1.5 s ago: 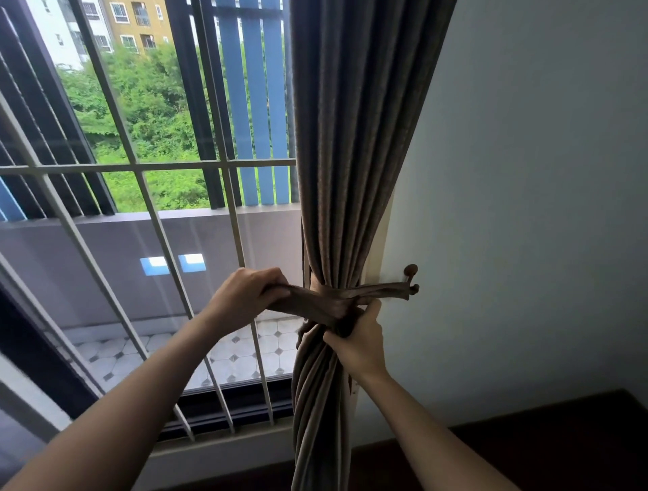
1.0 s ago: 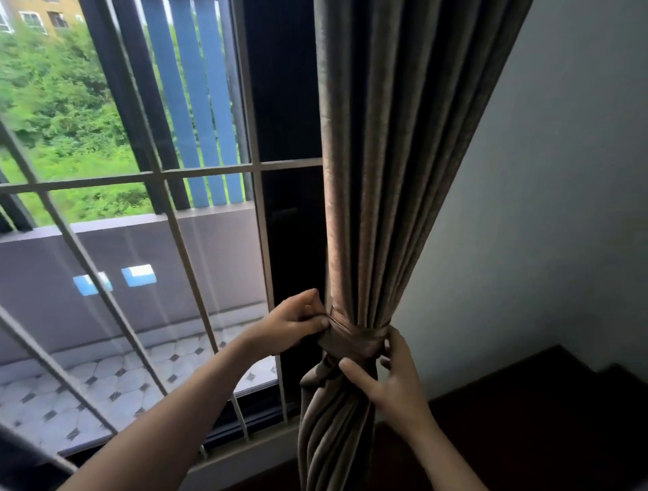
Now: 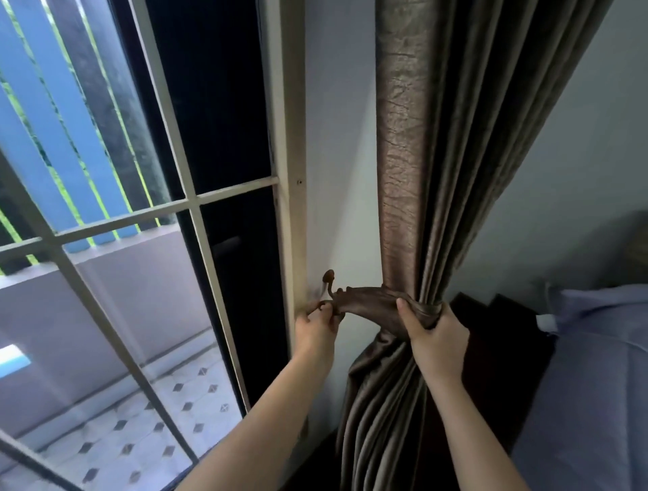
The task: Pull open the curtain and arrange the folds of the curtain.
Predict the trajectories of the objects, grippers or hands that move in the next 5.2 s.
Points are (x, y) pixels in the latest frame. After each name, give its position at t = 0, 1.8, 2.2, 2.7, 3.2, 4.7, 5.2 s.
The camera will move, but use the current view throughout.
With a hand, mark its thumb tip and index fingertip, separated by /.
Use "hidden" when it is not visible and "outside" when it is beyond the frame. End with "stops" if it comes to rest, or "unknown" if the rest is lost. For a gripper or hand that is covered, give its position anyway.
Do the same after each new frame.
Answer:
brown pleated curtain: (430, 213) (390, 211) (362, 225) (356, 239) (357, 239) (335, 230) (341, 230)
brown fabric curtain tieback: (385, 307) (356, 295) (346, 316) stops
left hand: (331, 306)/(330, 302) (335, 298)/(337, 298) (329, 355)/(334, 339) (316, 365)/(318, 368) (307, 388)/(312, 381) (322, 362)/(315, 349) (286, 369)/(283, 370)
right hand: (400, 300)/(414, 301) (359, 289)/(380, 278) (354, 355)/(379, 323) (362, 362)/(365, 358) (365, 372)/(371, 368) (348, 351)/(356, 346) (317, 365)/(323, 380)

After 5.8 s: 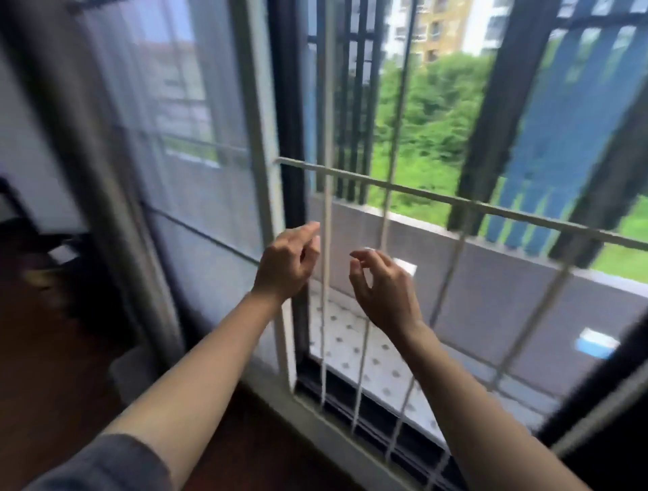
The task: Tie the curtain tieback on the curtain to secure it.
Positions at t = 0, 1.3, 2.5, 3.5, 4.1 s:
brown pleated curtain: (96, 187) (96, 187) (203, 147) (228, 165) (223, 167)
left hand: (306, 241)/(305, 230) outside (47, 116)/(43, 113) (57, 145)/(71, 154) (60, 147)/(75, 142)
right hand: (347, 261)/(345, 258) outside/(14, 160) (58, 136)/(69, 124) (85, 194)/(96, 185) (74, 153)/(81, 142)

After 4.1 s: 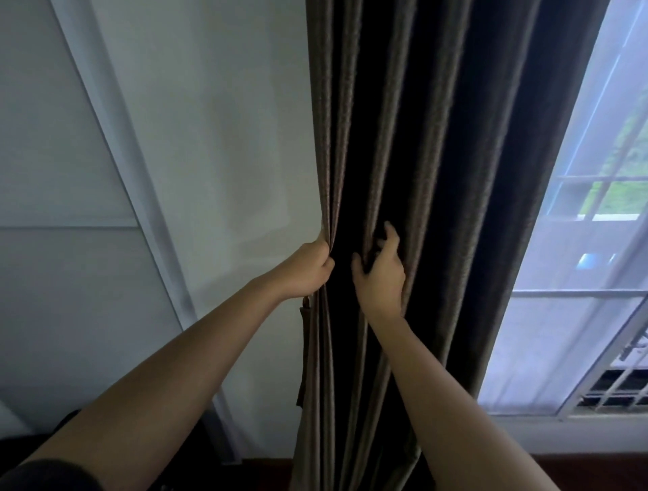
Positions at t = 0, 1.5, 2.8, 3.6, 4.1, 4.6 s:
brown pleated curtain: (420, 213) (420, 211) (418, 210) (417, 209) (407, 200) (383, 203)
left hand: (330, 256)/(337, 237) (353, 261)/(359, 249) (369, 257)/(377, 254) (381, 253)/(377, 245) (381, 253)/(379, 232) (380, 252)/(379, 236)
right hand: (357, 256)/(378, 231) (366, 314)/(366, 285) (381, 336)/(380, 293) (363, 344)/(359, 324) (486, 158)/(509, 122) (408, 298)/(399, 267)

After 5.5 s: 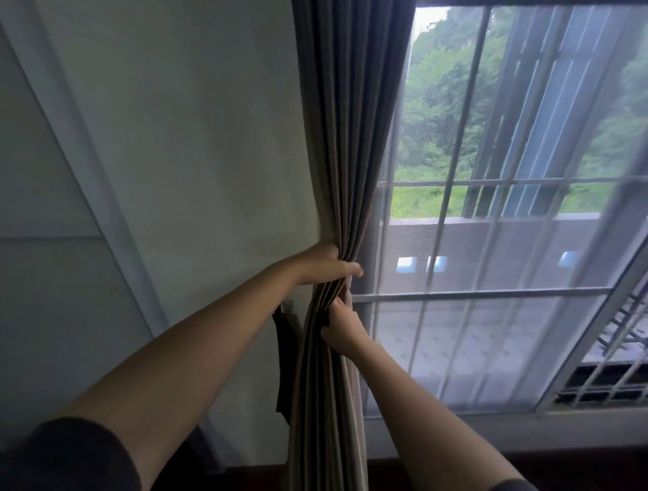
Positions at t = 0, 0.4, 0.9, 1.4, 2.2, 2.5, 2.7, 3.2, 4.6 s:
brown pleated curtain: (346, 202) (335, 204) (332, 204) (336, 202) (344, 207) (331, 216) (339, 220) (345, 231) (333, 236)
brown fabric curtain tieback: (287, 362) (287, 362) (287, 362) (287, 362) (287, 362) (287, 362) (287, 362) (284, 351) (307, 339)
left hand: (361, 270)/(349, 272) (323, 275)/(336, 270) (310, 285)/(310, 283) (317, 273)/(329, 259) (335, 275)/(339, 242) (338, 261)/(334, 244) (268, 260)/(279, 261) (296, 329)/(288, 330) (334, 353)/(327, 353)
right hand: (324, 323)/(322, 280) (334, 271)/(339, 260) (337, 282)/(324, 272) (327, 288)/(331, 266) (317, 309)/(325, 291) (321, 310)/(326, 298) (328, 313)/(328, 304) (328, 306)/(330, 301) (322, 309)/(327, 306)

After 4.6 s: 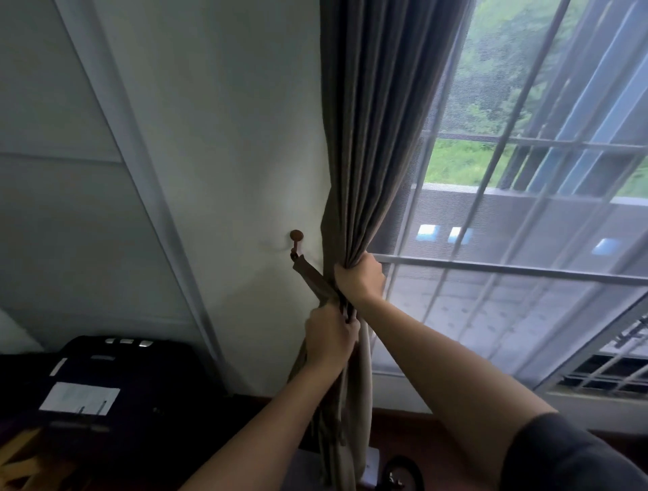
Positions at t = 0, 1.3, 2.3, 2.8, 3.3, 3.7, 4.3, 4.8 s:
brown pleated curtain: (362, 187) (335, 183) (350, 187) (351, 189) (351, 188) (351, 188) (354, 183) (360, 180)
brown fabric curtain tieback: (324, 291) (333, 292) (317, 273) (315, 273) (316, 271) (317, 273) (341, 292) (343, 296)
left hand: (349, 307)/(342, 307) (355, 296)/(327, 288) (342, 292)/(332, 295) (343, 291)/(331, 294) (350, 296)/(336, 299) (357, 307)/(338, 307) (328, 285)/(331, 298) (340, 283)/(330, 284)
right hand: (342, 263)/(346, 261) (321, 260)/(331, 258) (345, 289)/(337, 292) (340, 286)/(345, 284) (344, 298)/(330, 281) (328, 278)/(316, 258) (324, 260)/(322, 253) (328, 257)/(327, 247)

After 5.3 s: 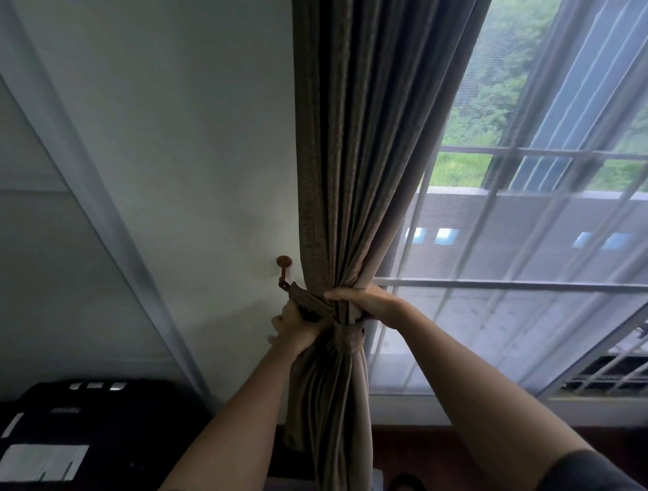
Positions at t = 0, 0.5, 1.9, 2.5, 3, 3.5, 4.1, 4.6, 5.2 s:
brown pleated curtain: (354, 202) (355, 206) (351, 224) (351, 215) (357, 220) (350, 220) (254, 202) (224, 201) (232, 203)
brown fabric curtain tieback: (344, 334) (344, 328) (348, 358) (346, 352) (360, 356) (349, 353) (256, 336) (214, 327) (224, 320)
left hand: (341, 315)/(311, 303) (333, 312)/(302, 315) (366, 375)/(363, 384) (370, 371)/(374, 363) (374, 360)/(352, 364) (382, 359)/(335, 354) (273, 324)/(237, 322) (229, 324)/(201, 309) (241, 311)/(208, 306)
right hand: (325, 294)/(321, 283) (323, 290)/(325, 284) (326, 319)/(332, 312) (325, 311)/(326, 311) (326, 316)/(326, 319) (324, 326)/(326, 313) (321, 341)/(318, 346) (286, 310)/(278, 304) (293, 283)/(293, 276)

